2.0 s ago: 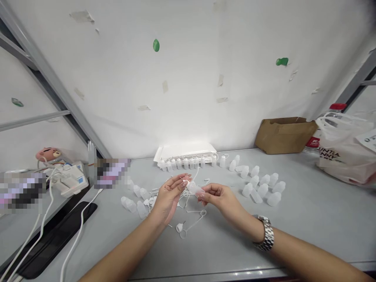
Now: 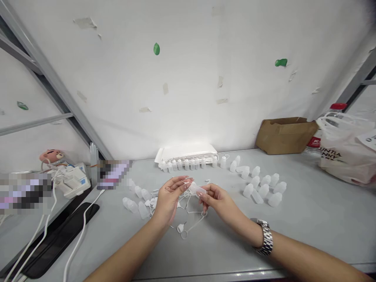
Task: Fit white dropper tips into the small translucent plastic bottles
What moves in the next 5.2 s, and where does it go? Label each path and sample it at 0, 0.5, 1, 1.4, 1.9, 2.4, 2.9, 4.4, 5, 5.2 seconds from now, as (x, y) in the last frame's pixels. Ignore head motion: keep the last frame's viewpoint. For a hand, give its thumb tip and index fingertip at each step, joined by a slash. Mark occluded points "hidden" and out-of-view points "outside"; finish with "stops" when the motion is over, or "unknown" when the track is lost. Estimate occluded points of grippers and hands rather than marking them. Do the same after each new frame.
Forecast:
small translucent plastic bottle: (198, 190) (198, 192) (197, 192) (195, 189) (192, 204) (192, 205) (192, 206) (191, 208) (203, 188) (202, 189)
white dropper tip: (191, 185) (191, 187) (191, 187) (188, 184) (183, 204) (182, 204) (183, 206) (182, 208) (195, 184) (193, 185)
left hand: (189, 183)/(186, 177) (190, 183)/(186, 177) (190, 183)/(186, 174) (179, 174)/(182, 169) (188, 180)/(188, 177) (176, 170)/(187, 178) (173, 170)/(174, 184) (187, 182)/(186, 179) (186, 182)/(186, 180) (187, 183)/(188, 182)
right hand: (198, 192)/(200, 193) (197, 194)/(200, 195) (196, 196)/(198, 200) (197, 192)/(198, 197) (191, 207)/(194, 206) (192, 208)/(193, 208) (192, 209)/(193, 209) (192, 212)/(192, 209) (206, 190)/(203, 193) (205, 191)/(203, 193)

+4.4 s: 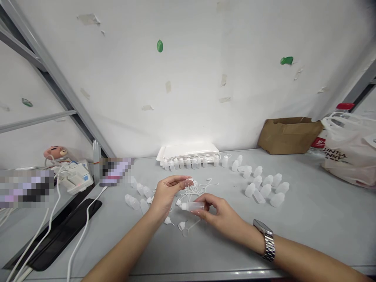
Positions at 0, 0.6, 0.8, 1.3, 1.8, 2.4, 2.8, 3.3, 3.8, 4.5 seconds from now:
small translucent plastic bottle: (193, 207) (205, 187) (204, 188) (205, 188) (204, 188) (205, 187) (203, 187) (203, 189) (203, 190) (199, 191)
white dropper tip: (184, 206) (197, 183) (195, 184) (195, 184) (195, 184) (195, 183) (195, 184) (194, 187) (194, 186) (191, 186)
left hand: (189, 180)/(189, 177) (188, 181)/(189, 179) (189, 181)/(190, 180) (188, 182)/(189, 181) (188, 182)/(190, 182) (187, 181)/(189, 181) (183, 175)/(185, 174) (184, 177)/(186, 178) (184, 178)/(187, 178) (187, 180)/(189, 180)
right hand: (194, 211)/(194, 208) (208, 188)/(205, 192) (207, 190)/(205, 192) (206, 189)/(206, 193) (206, 189)/(204, 192) (207, 188)/(206, 192) (206, 189)/(205, 192) (204, 191)/(202, 193) (204, 190)/(203, 194) (200, 197)/(201, 194)

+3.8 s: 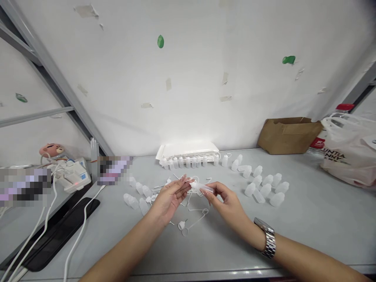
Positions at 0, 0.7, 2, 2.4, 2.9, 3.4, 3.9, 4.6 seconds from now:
small translucent plastic bottle: (203, 189) (200, 190) (203, 195) (215, 164) (211, 162) stops
small translucent plastic bottle: (250, 189) (250, 189) (250, 189) (250, 189) (250, 189) (250, 189) (250, 189) (212, 180)
white dropper tip: (194, 186) (191, 186) hidden (215, 157) stops
left hand: (184, 177)/(187, 177) (187, 179)/(190, 179) (204, 198)/(198, 180) (197, 192)/(195, 179) (195, 193)/(198, 181) (195, 193)/(198, 181) (184, 180)/(186, 173) (188, 196)/(188, 194)
right hand: (205, 190)/(203, 193) (200, 196)/(201, 193) (205, 193)/(200, 194) (215, 154)/(214, 159) (212, 152)/(211, 158) (212, 152)/(212, 156) (242, 170)/(249, 171) (210, 182)/(211, 181)

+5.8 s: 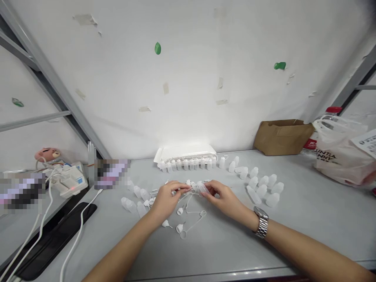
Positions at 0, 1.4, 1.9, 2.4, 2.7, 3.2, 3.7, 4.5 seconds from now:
small translucent plastic bottle: (203, 188) (199, 193) (200, 193) (199, 192) (197, 191) (199, 192) (200, 193) (199, 197)
left hand: (185, 188)/(191, 188) (193, 186)/(198, 185) (192, 185)/(197, 185) (190, 183)/(194, 182) (192, 184)/(199, 186) (191, 182)/(196, 180) (192, 184)/(200, 185) (196, 187)/(202, 185)
right hand: (203, 192)/(203, 193) (195, 196)/(196, 199) (196, 196)/(197, 198) (195, 196)/(198, 193) (200, 190)/(203, 203) (203, 185)/(197, 201) (197, 196)/(199, 200) (196, 203)/(199, 205)

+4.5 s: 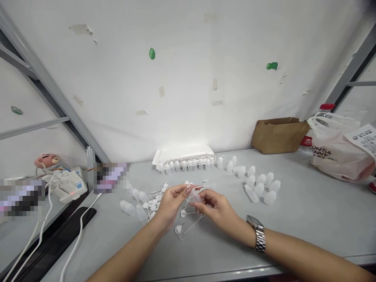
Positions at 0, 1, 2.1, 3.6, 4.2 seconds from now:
small translucent plastic bottle: (196, 197) (200, 184) (196, 191) (195, 190) (198, 192)
white dropper tip: hidden (176, 194) (186, 189) (189, 186) (190, 189)
left hand: (192, 187)/(199, 185) (175, 194)/(178, 193) (187, 190)/(188, 187) (188, 186)/(188, 184) (189, 187)/(189, 186)
right hand: (193, 203)/(197, 205) (198, 187)/(200, 194) (198, 196)/(195, 194) (199, 190)/(198, 195) (203, 181)/(200, 205)

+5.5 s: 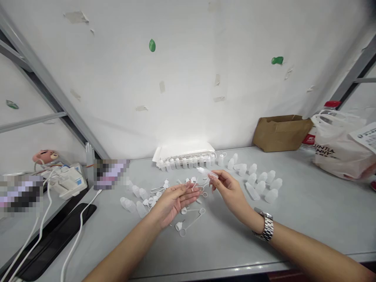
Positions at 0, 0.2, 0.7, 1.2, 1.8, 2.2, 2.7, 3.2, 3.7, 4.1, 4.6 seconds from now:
small translucent plastic bottle: (208, 174) (208, 175) (206, 185) (205, 186) (204, 190) (200, 189) (219, 168) (214, 163) stops
small translucent plastic bottle: (231, 164) (231, 164) (231, 164) (231, 164) (231, 164) (231, 164) hidden hidden hidden (231, 165) (228, 172)
white dropper tip: (200, 170) (200, 172) (196, 184) (196, 186) (195, 190) (193, 187) (206, 169) (214, 157) stops
left hand: (190, 183)/(196, 185) (191, 186)/(193, 183) (190, 185)/(191, 182) (190, 186)/(190, 183) (191, 191)/(193, 188) (188, 188)/(191, 185) (185, 188)/(187, 182) (183, 186)/(185, 182) (182, 186)/(183, 179) (190, 186)/(195, 178) (183, 188)/(185, 187)
right hand: (211, 175)/(209, 177) (210, 177)/(209, 177) (208, 187)/(206, 182) (206, 189)/(204, 184) (205, 194)/(202, 190) (203, 197)/(198, 188) (217, 167)/(220, 171) (212, 166)/(218, 170) (222, 162)/(228, 160) (231, 159)/(234, 158) (226, 165)/(228, 170)

